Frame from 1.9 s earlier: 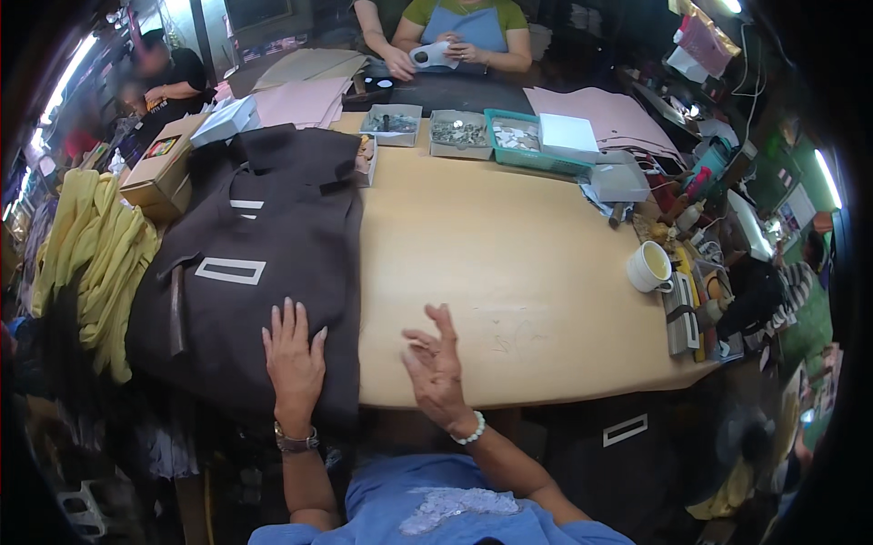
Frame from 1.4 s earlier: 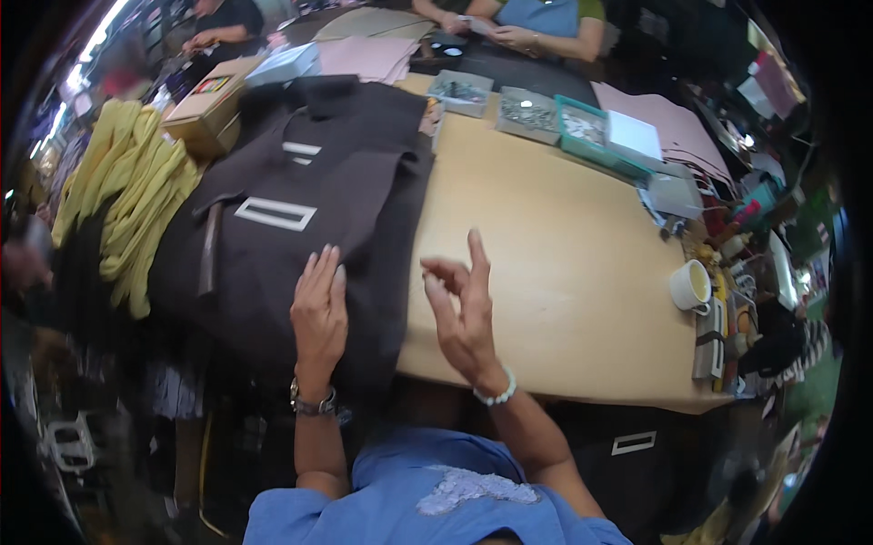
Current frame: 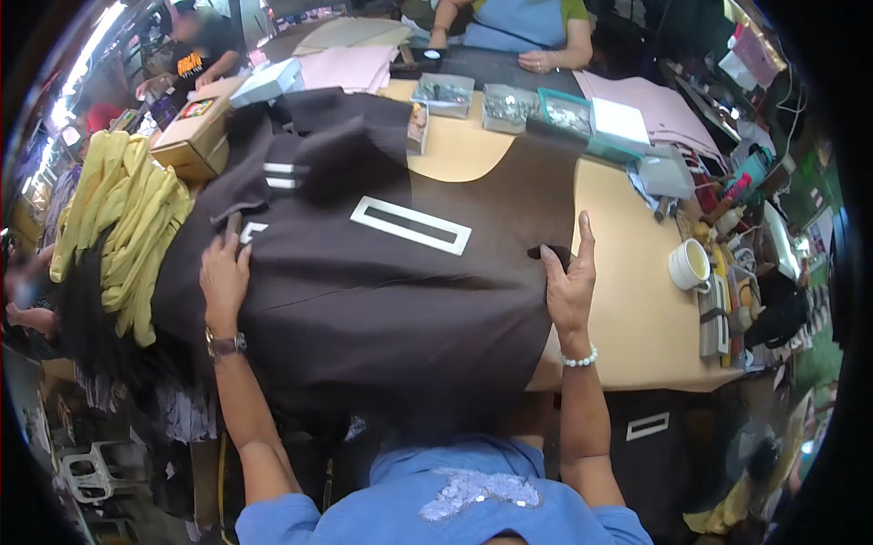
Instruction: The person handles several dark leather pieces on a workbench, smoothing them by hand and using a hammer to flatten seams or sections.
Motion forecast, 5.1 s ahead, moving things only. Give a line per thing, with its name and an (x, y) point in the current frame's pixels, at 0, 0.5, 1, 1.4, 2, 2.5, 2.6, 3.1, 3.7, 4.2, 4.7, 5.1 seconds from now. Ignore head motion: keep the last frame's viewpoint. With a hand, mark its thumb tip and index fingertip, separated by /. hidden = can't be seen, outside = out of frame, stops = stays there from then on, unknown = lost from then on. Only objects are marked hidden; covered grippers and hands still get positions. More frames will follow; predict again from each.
dark leather piece with white rectangular frame: (396, 293) (479, 319) (503, 337) (531, 383) stops
left hand: (243, 250)/(232, 230) (449, 339)/(444, 291) (487, 307)/(487, 264) (501, 368)/(497, 331) (510, 362)/(512, 303) stops
right hand: (548, 249)/(586, 213) (632, 290)/(654, 265) (637, 370)/(660, 360) (668, 367)/(698, 337) (681, 276)/(703, 265) (703, 293)/(708, 272) (705, 304)/(702, 283) (617, 366)/(606, 328) (611, 350)/(618, 313) (583, 354)/(587, 315) (523, 351)/(523, 311) (566, 370)/(534, 340)

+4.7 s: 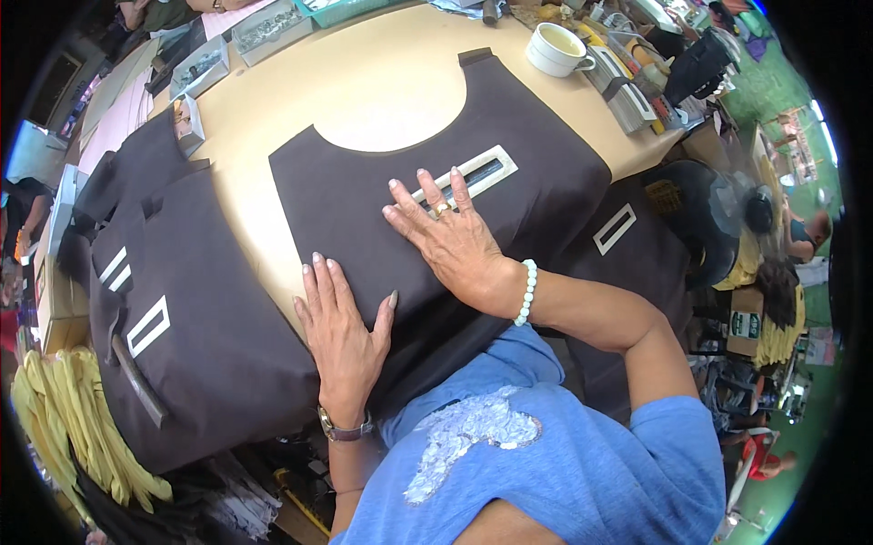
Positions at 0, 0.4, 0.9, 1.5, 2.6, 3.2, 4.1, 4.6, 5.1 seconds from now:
dark leather piece with white rectangular frame: (457, 259) (457, 259) (457, 259) (459, 254) (366, 44) (421, 200) (376, 140) (368, 129) (379, 129)
left hand: (383, 299)/(329, 262) (383, 298)/(327, 262) (357, 315)/(297, 294) (281, 270)/(277, 250) (158, 163)/(153, 109) (325, 270)/(317, 230) (220, 104)/(212, 80) (228, 96)/(208, 70) (406, 260)/(382, 199)
right hand: (423, 246)/(391, 207) (480, 236)/(420, 230) (583, 161)/(583, 123) (604, 105)/(605, 78) outside (556, 133)/(560, 91) outside outside (385, 239)/(389, 157)

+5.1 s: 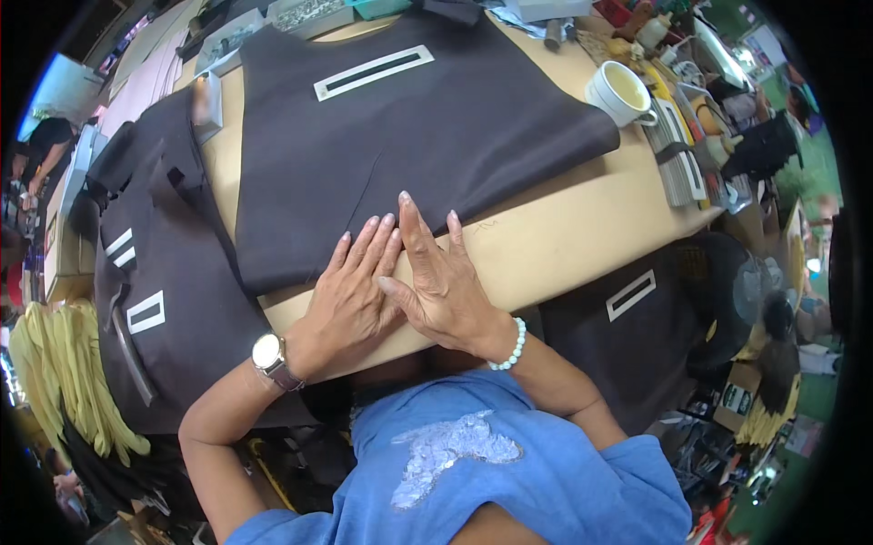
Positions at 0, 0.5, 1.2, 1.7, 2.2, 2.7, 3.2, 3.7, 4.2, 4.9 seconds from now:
dark leather piece with white rectangular frame: (402, 150) (402, 150) (468, 197) (512, 293) (556, 290) (672, 381) (657, 389) (645, 381) (535, 471) (535, 471)
left hand: (406, 300)/(393, 233) (383, 309)/(367, 242) (295, 370)/(309, 355) (376, 418)/(378, 407) (382, 373)/(382, 348) (559, 381)/(577, 348) (582, 378)/(586, 363) (555, 387)/(566, 366) (562, 387)/(575, 350) (218, 329)/(195, 312)
right hand: (385, 285)/(403, 201) (585, 180)/(630, 149) (630, 185)/(670, 179) (640, 252)/(689, 258) (631, 298)/(657, 300) (690, 371)/(698, 375) (656, 410)/(655, 407) (646, 411)/(660, 416) (665, 345)/(697, 356) (194, 268)/(182, 197)

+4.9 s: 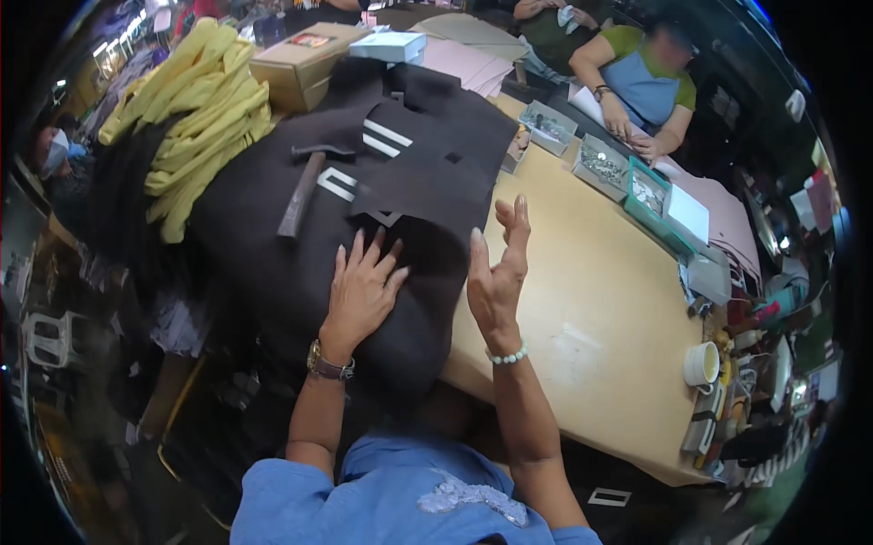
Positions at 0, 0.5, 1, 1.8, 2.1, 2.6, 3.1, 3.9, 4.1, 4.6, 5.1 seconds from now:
dark leather piece with white rectangular frame: (341, 252) (358, 246) (367, 255) (560, 334) (553, 354) (574, 405) (568, 409) stops
hammer: (303, 187) (303, 187) (297, 165) (289, 185) stops
left hand: (403, 272)/(395, 241) (350, 212)/(337, 185) (304, 184)/(299, 162) (519, 370)/(528, 325) (516, 409)/(524, 369) (565, 365)/(578, 327) (521, 421)/(535, 356) (517, 416)/(536, 356) (518, 418)/(536, 359) (516, 415)/(535, 357) (497, 422)/(510, 358)
right hand: (479, 234)/(521, 199) (475, 223)/(515, 182) (538, 217)/(572, 199) (678, 362)/(700, 367) (639, 425)/(670, 428) (656, 421)/(698, 398) (692, 374)/(715, 369) (640, 404)/(638, 376) (621, 412)/(623, 382) (614, 407)/(632, 384) (614, 406)/(626, 371)

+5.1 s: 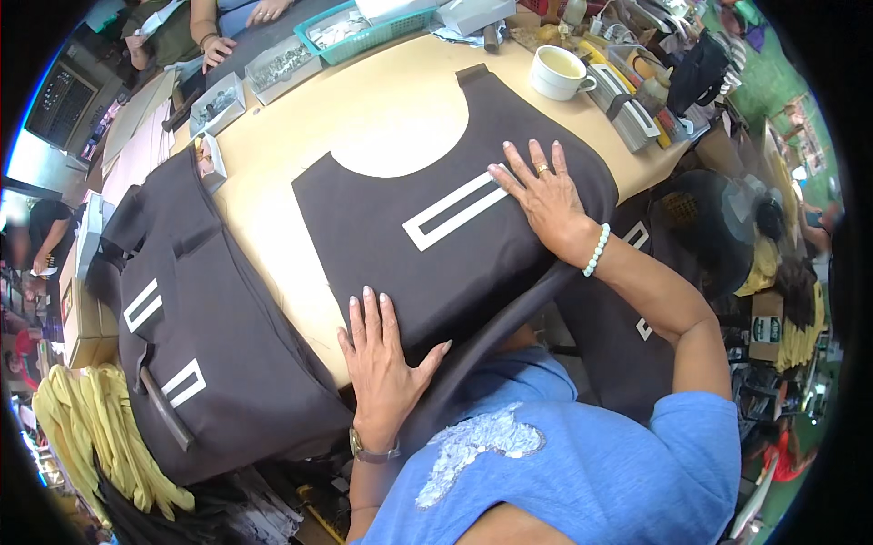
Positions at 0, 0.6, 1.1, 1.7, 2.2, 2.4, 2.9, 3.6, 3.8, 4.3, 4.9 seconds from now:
dark leather piece with white rectangular frame: (471, 272) (471, 272) (471, 272) (481, 259) (398, 221) (367, 187) (290, 47) (410, 216) (414, 207) (400, 195) (376, 185)
right hand: (524, 198)/(493, 164) (475, 227)/(447, 192) (439, 252)/(400, 226) (601, 193)/(620, 161) (517, 66)/(507, 52) (429, 2)/outside outside (570, 166)/(575, 124) (516, 115)/(521, 79) (426, 27)/outside (388, 10)/outside

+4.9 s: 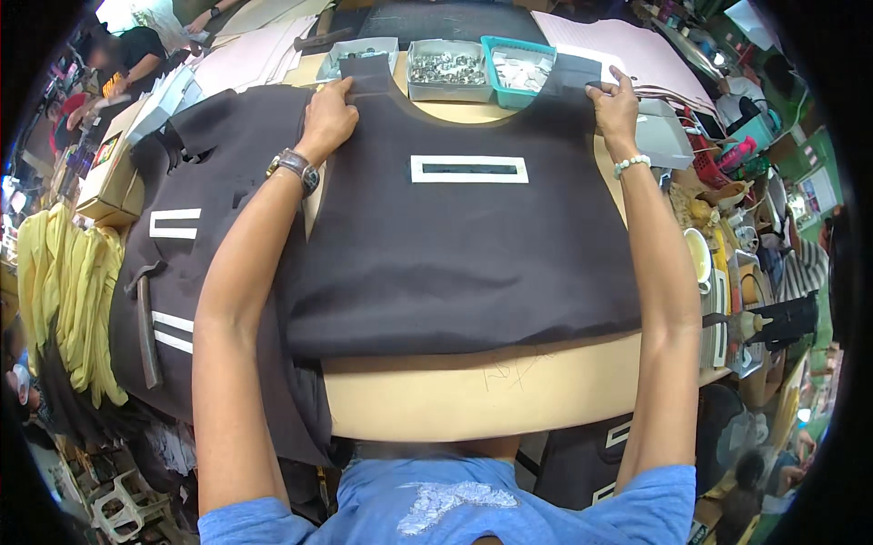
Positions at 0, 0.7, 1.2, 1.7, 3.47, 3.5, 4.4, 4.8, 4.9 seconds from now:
dark leather piece with white rectangular frame: (467, 238) (474, 242) (474, 242) (474, 242) (516, 339) (519, 330) (599, 456) (594, 455) (594, 450)
left hand: (346, 104)/(350, 76) (457, 395)/(464, 323) (459, 408)/(458, 328) (374, 424)/(357, 359) (416, 306)/(373, 283) (410, 295)/(375, 279) (579, 433)/(604, 412) (571, 425)/(578, 391) (569, 421)/(574, 386)
right hand: (589, 88)/(611, 70) (456, 382)/(483, 313) (619, 342)/(665, 316) (638, 331)/(680, 311) (651, 401)/(679, 416) (643, 396)/(675, 413) (644, 497)/(655, 511) (652, 482)/(666, 493) (651, 479)/(666, 491)

